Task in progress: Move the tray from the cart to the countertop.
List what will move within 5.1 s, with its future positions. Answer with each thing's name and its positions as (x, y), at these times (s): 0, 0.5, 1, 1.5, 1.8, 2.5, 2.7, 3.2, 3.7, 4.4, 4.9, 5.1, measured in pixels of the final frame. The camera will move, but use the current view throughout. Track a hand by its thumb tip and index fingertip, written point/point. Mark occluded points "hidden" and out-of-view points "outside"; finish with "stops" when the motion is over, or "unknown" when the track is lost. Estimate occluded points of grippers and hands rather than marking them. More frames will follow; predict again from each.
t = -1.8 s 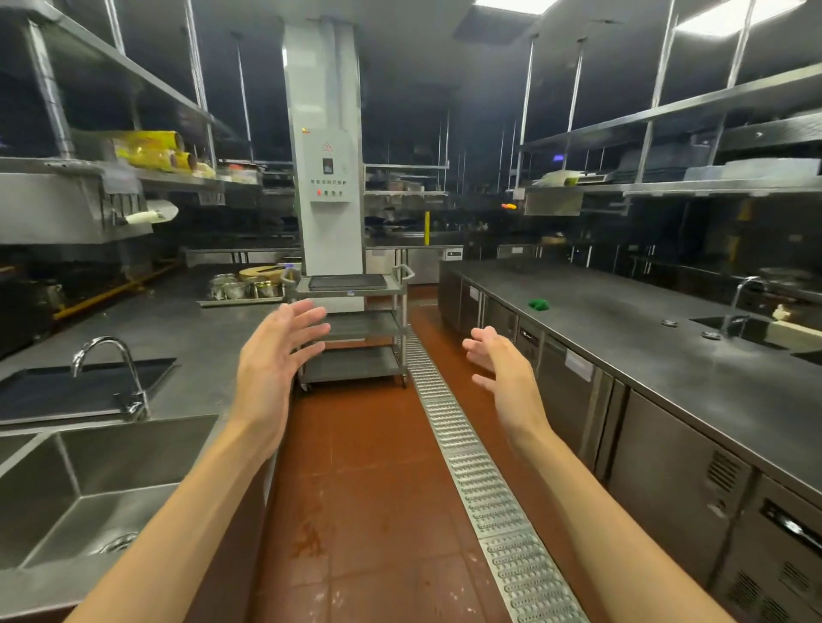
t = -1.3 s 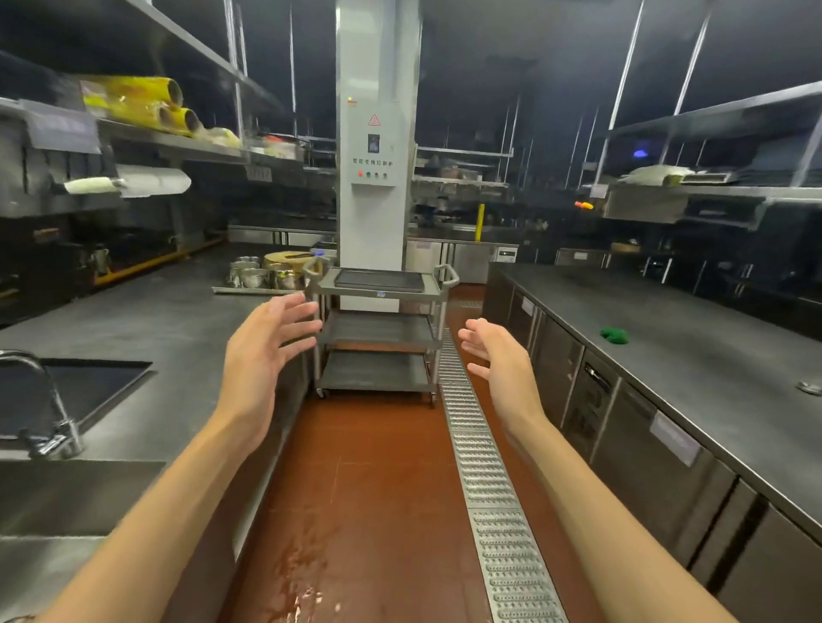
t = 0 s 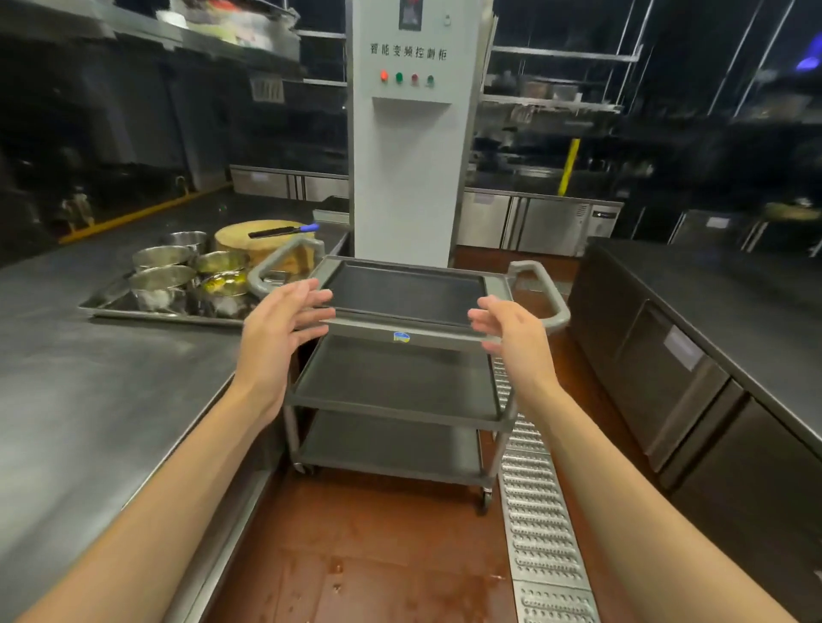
black baking tray: (405, 294) (405, 294) (405, 294) (402, 290) (401, 281) (395, 266) (389, 244) (296, 211) (104, 239) outside outside outside
left hand: (300, 287)/(320, 281) (364, 248)/(371, 249) (369, 297)/(370, 294) (370, 316)/(371, 312) (358, 302)/(365, 291) (348, 273)/(359, 268) (344, 253)/(354, 247) (267, 226)/(271, 224) (62, 286)/(70, 288) outside outside outside
right hand: (492, 299)/(475, 303) (454, 257)/(447, 263) (432, 313)/(433, 312) (437, 330)/(433, 326) (436, 300)/(436, 302) (445, 286)/(435, 278) (440, 262)/(430, 256) (371, 220)/(361, 220) (215, 244)/(199, 243) (120, 343)/(95, 348) (83, 376)/(58, 387) (82, 386)/(54, 397)

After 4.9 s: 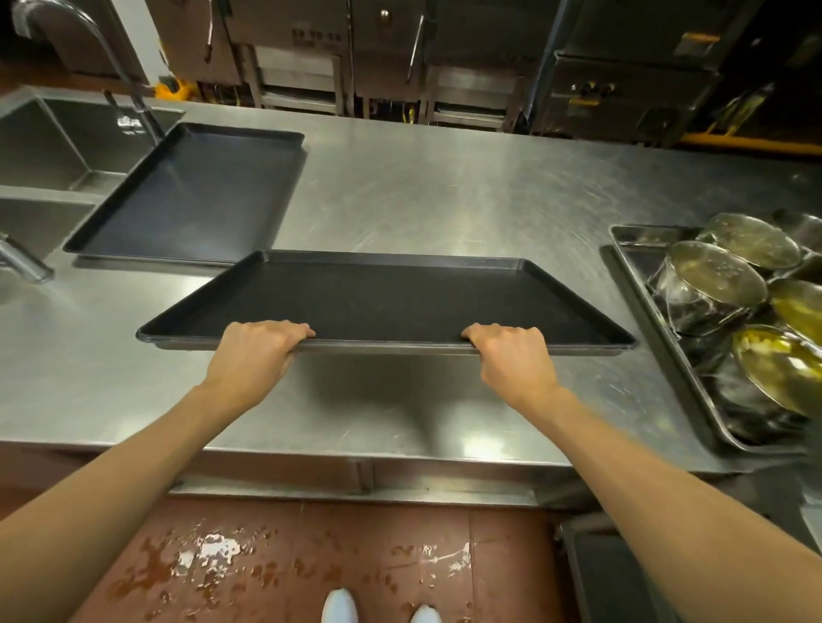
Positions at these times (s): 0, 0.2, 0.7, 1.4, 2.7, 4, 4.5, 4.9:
black baking tray: (388, 302) (386, 301) (391, 313) (393, 327) hidden hidden hidden hidden
left hand: (286, 358)/(305, 339) (289, 356)/(307, 339) (300, 396)/(327, 359) (353, 398)/(346, 374) outside outside outside outside
right hand: (494, 348)/(472, 335) (486, 351)/(465, 335) (506, 418)/(477, 373) (443, 405)/(455, 388) unknown

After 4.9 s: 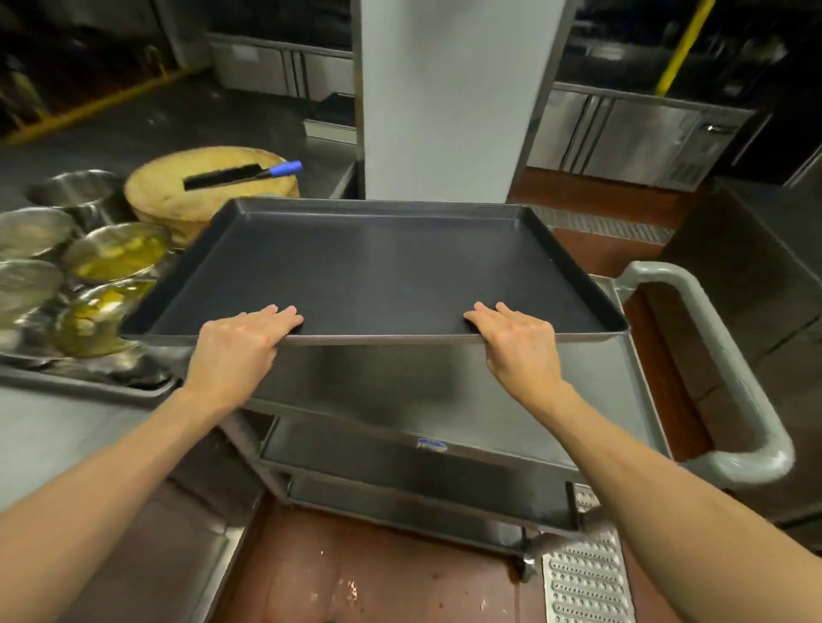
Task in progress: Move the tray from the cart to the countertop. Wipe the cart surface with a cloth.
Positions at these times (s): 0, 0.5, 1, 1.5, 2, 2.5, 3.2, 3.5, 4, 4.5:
black baking tray: (379, 271) outside hidden hidden hidden hidden hidden hidden hidden hidden
left hand: (263, 347)/(291, 317) outside unknown
right hand: (500, 349)/(478, 326) (231, 387)/(178, 389) outside outside outside outside outside outside outside outside

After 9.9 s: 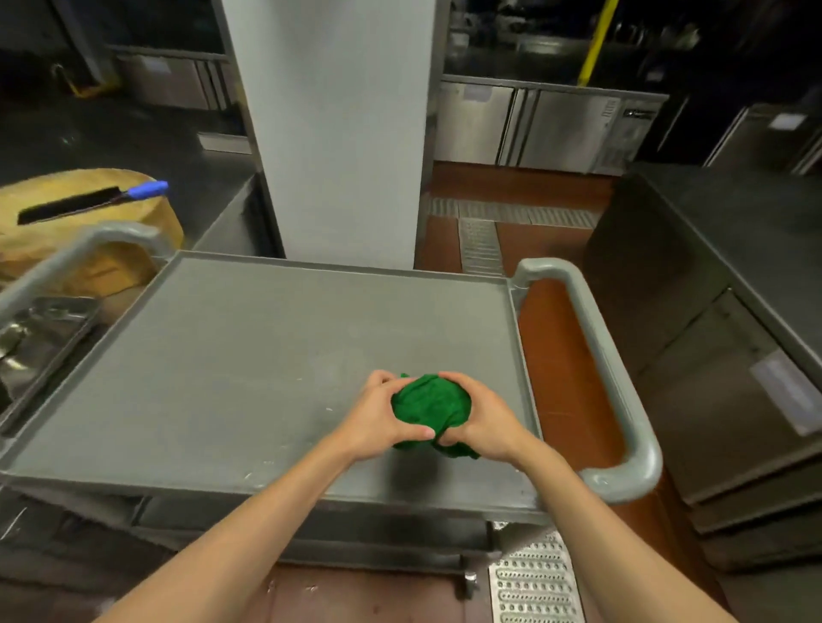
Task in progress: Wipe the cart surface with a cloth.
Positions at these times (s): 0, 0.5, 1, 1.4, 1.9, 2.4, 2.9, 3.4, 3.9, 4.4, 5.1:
green cloth: (432, 406) (480, 314) (476, 283) (464, 282) (310, 276) (175, 273) (191, 265) (438, 290) (493, 330) (429, 316) (173, 304)
left hand: (434, 437)/(424, 382) (464, 323)/(479, 288) (469, 296)/(472, 268) (449, 292)/(458, 268) (294, 289)/(301, 264) (148, 291)/(159, 277) (181, 278)/(177, 252) (424, 302)/(428, 278) (480, 346)/(488, 318) (402, 326)/(411, 314) (150, 319)/(145, 316)
right hand: (439, 442)/(437, 378) (464, 325)/(491, 293) (467, 291)/(489, 267) (455, 282)/(475, 271) (298, 282)/(318, 265) (163, 281)/(179, 257) (183, 273)/(189, 254) (434, 298)/(438, 271) (493, 346)/(505, 319) (415, 326)/(435, 313) (158, 313)/(175, 289)

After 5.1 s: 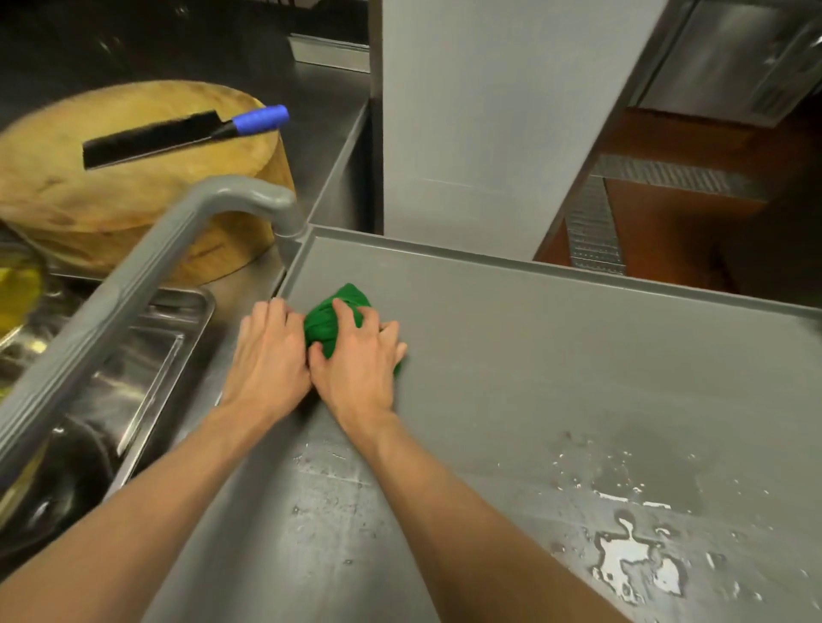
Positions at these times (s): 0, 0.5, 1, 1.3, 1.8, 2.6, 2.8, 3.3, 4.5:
green cloth: (334, 324) (310, 327) (753, 365) outside outside (510, 414) (407, 414) (267, 421) outside
left hand: (305, 351)/(292, 341) (304, 358)/(304, 305) (754, 378)/(763, 329) outside outside (476, 433)/(486, 396) (378, 436)/(384, 404) (224, 451)/(265, 395) outside
right hand: (317, 343)/(337, 300) (316, 337)/(322, 302) (762, 377)/(764, 330) outside outside (510, 449)/(535, 392) (405, 449)/(434, 389) (254, 476)/(284, 408) outside

